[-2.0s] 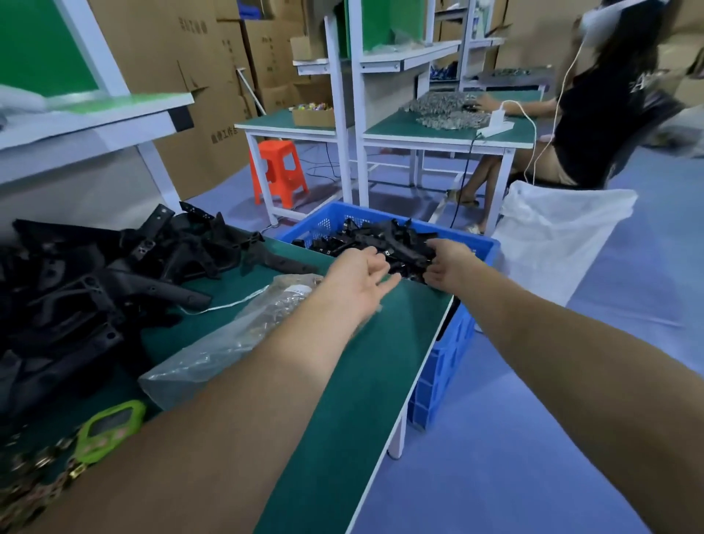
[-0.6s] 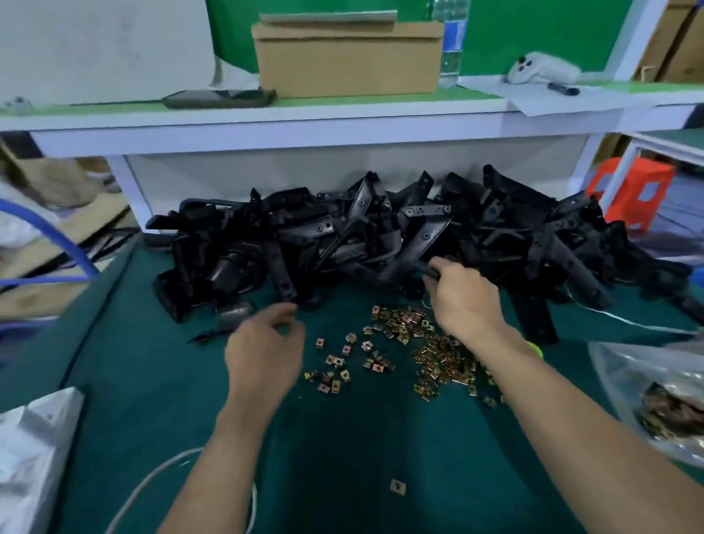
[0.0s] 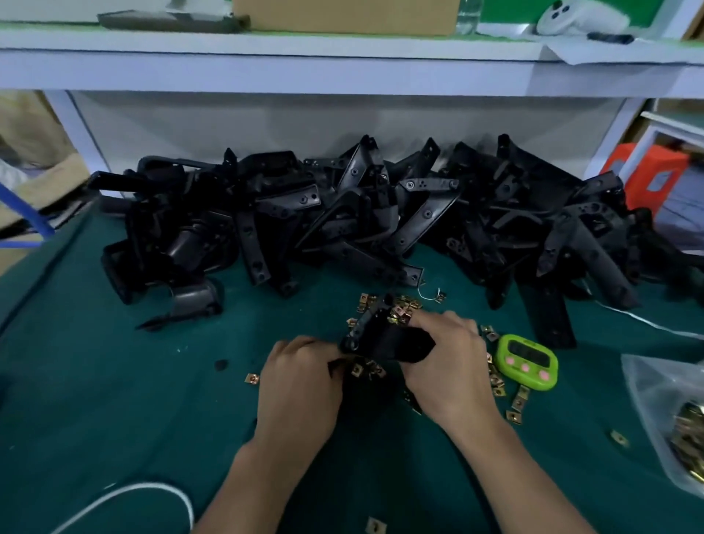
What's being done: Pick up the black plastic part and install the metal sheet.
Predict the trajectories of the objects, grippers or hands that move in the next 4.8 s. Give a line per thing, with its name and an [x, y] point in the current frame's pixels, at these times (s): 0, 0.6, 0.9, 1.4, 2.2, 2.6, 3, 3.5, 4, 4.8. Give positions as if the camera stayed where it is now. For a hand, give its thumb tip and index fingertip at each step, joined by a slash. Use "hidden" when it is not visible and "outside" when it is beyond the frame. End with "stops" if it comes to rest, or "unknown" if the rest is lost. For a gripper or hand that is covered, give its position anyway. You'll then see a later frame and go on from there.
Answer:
black plastic bracket: [391, 337] [417, 370] [408, 337] [410, 336] [401, 343] [400, 345] [397, 348] [393, 353] [396, 353] [392, 359]
small brass metal clip: hidden hidden hidden hidden hidden hidden hidden [352, 337] [368, 351] [360, 358]
left hand: [333, 376]/[344, 371] [349, 354]/[370, 337] [373, 360]/[366, 352] [324, 354]/[323, 347] [323, 360]/[339, 337] [350, 364]/[358, 353] [357, 340]/[357, 328] [356, 347]/[355, 322] [378, 362]/[367, 349] [375, 367]/[384, 347]
right hand: [408, 358]/[398, 350] [386, 351]/[380, 378] [384, 370]/[398, 328] [419, 345]/[414, 336] [402, 358]/[403, 339] [405, 361]/[401, 337] [404, 363]/[399, 343] [417, 368]/[405, 348] [425, 367]/[411, 352] [442, 369]/[419, 361]

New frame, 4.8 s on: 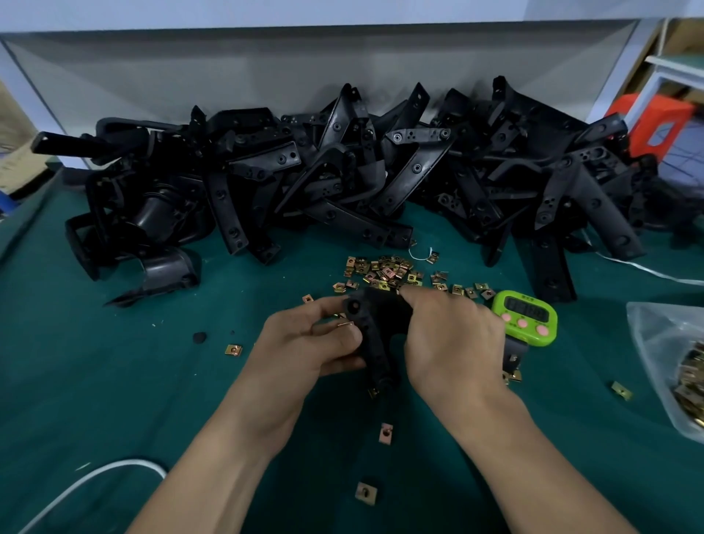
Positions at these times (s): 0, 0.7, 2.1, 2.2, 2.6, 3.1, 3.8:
black plastic bracket: [381, 322] [377, 329] [416, 296] [416, 297] [412, 300] [398, 311] [402, 310]
small brass metal clip: [344, 322] hidden [403, 273] [402, 274] [398, 278] [382, 295] [385, 293]
small brass metal clip: [376, 390] [376, 390] [376, 390] [376, 390] [370, 364] [363, 330] [382, 343]
left hand: [361, 330]/[370, 308] [349, 329]/[372, 302] [357, 353]/[371, 333] [333, 345]/[349, 309] [371, 366]/[378, 369] [363, 336]/[366, 324] [379, 332]/[386, 356]
right hand: [435, 330]/[410, 322] [414, 320]/[398, 319] [435, 313]/[435, 302] [434, 314]/[435, 303] [426, 322]/[432, 306] [431, 324]/[412, 301] [426, 325]/[414, 304]

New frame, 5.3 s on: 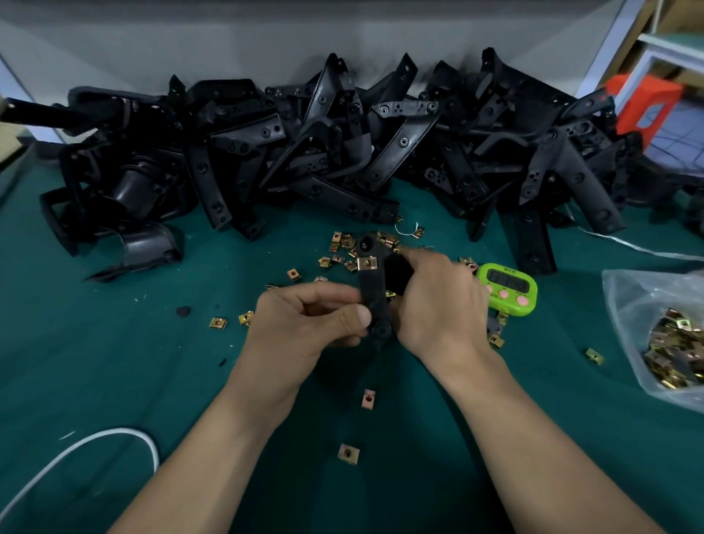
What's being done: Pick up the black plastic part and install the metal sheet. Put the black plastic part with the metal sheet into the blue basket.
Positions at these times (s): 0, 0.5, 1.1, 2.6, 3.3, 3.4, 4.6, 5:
black plastic bracket: [384, 282] [380, 283] [387, 281] [375, 289] [389, 274] [394, 267] outside hidden
small brass metal clip: [366, 263] [364, 268] [371, 266] [355, 282] [370, 261] [371, 255] hidden hidden
small brass metal clip: hidden [372, 316] [367, 312] hidden [378, 301] [382, 297] hidden hidden
left hand: [377, 318]/[369, 297] [382, 326]/[377, 308] [374, 314]/[370, 305] [384, 321]/[377, 321] [368, 297]/[390, 297] [375, 287]/[390, 261] outside outside
right hand: [407, 301]/[394, 276] [405, 303]/[388, 280] [413, 293]/[404, 278] [419, 286]/[397, 279] [430, 288]/[410, 277] [433, 286]/[417, 273] outside outside

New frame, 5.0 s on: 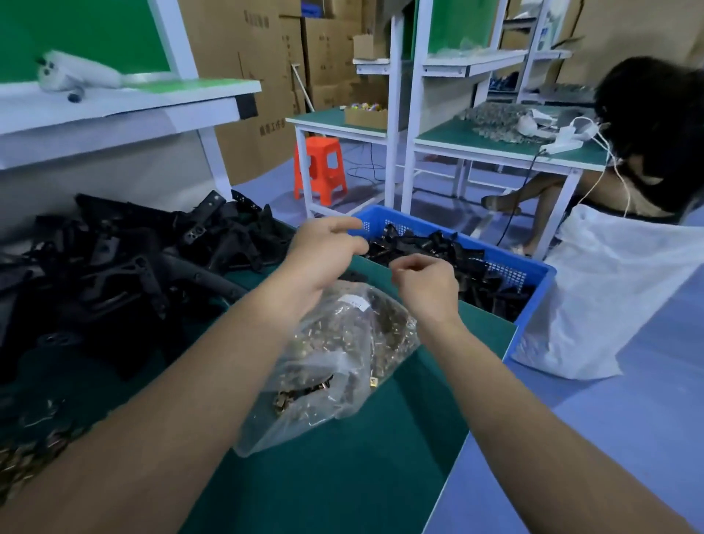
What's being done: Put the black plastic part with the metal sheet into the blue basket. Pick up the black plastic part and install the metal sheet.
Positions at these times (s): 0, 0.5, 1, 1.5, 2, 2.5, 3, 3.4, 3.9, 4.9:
left hand: [365, 244]/[364, 219] outside outside outside outside outside outside outside outside outside
right hand: [399, 275]/[386, 268] [51, 401]/[12, 402] outside outside [8, 484]/outside outside [11, 514]/[10, 475] [8, 524]/[6, 490] [15, 514]/[18, 490] outside

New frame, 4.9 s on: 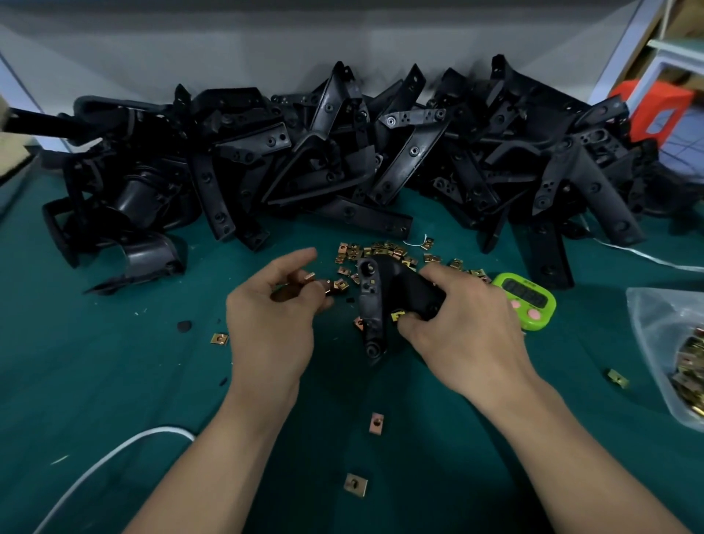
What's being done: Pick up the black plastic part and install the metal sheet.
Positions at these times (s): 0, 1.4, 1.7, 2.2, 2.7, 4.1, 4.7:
black plastic bracket: [396, 287] [399, 297] [400, 305] [390, 317] [400, 306] [404, 306] [393, 316]
small brass metal clip: [327, 286] [361, 283] [367, 296] [372, 291] [376, 287] [378, 294] [372, 297]
small brass metal clip: hidden hidden hidden hidden hidden [344, 298] [368, 301]
left hand: [317, 282]/[319, 252] [354, 280]/[369, 286] [363, 293]/[371, 297] [372, 303]/[377, 326] [330, 284]/[348, 278] [342, 295]/[345, 262] [363, 304]/[366, 276]
right hand: [403, 317]/[409, 301] [407, 322]/[410, 306] [407, 329]/[408, 308] [393, 333]/[401, 304] [397, 321]/[406, 303] [413, 325]/[415, 302] [375, 314]/[370, 295]

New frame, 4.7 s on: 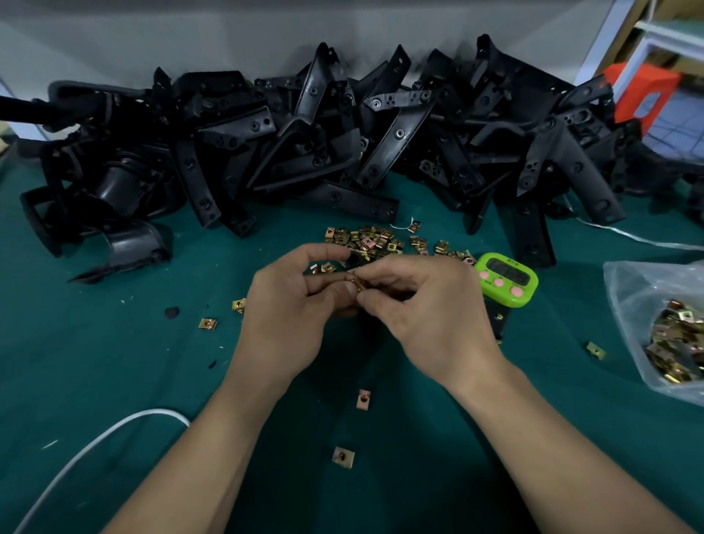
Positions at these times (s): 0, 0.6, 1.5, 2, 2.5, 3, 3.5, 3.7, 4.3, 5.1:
black plastic bracket: [380, 288] [380, 288] [403, 263] [403, 267] [398, 279] [395, 282] [392, 279] [392, 279] [391, 286] [403, 269]
small brass metal clip: [358, 278] [350, 282] [382, 243] [380, 253] [373, 266] [372, 271] [367, 268] [367, 269] [365, 279] [378, 253]
small brass metal clip: [353, 282] [331, 268] [367, 296] [367, 289] [368, 306] [368, 313] hidden hidden hidden [369, 296]
left hand: [349, 285]/[351, 258] [323, 264]/[314, 252] [361, 302]/[373, 289] [362, 296]/[368, 285] [362, 314]/[365, 307] [373, 319]/[371, 318] [363, 311]/[368, 315] [368, 312]/[370, 314] [376, 323]/[375, 328] [369, 298]/[380, 291]
right hand: [361, 295]/[355, 275] [382, 269]/[380, 263] [412, 293]/[397, 233] [417, 301]/[394, 236] [398, 304]/[388, 238] [393, 308]/[384, 237] [407, 302]/[388, 241] [405, 302]/[386, 242] [399, 301]/[385, 241] [410, 294]/[391, 241]

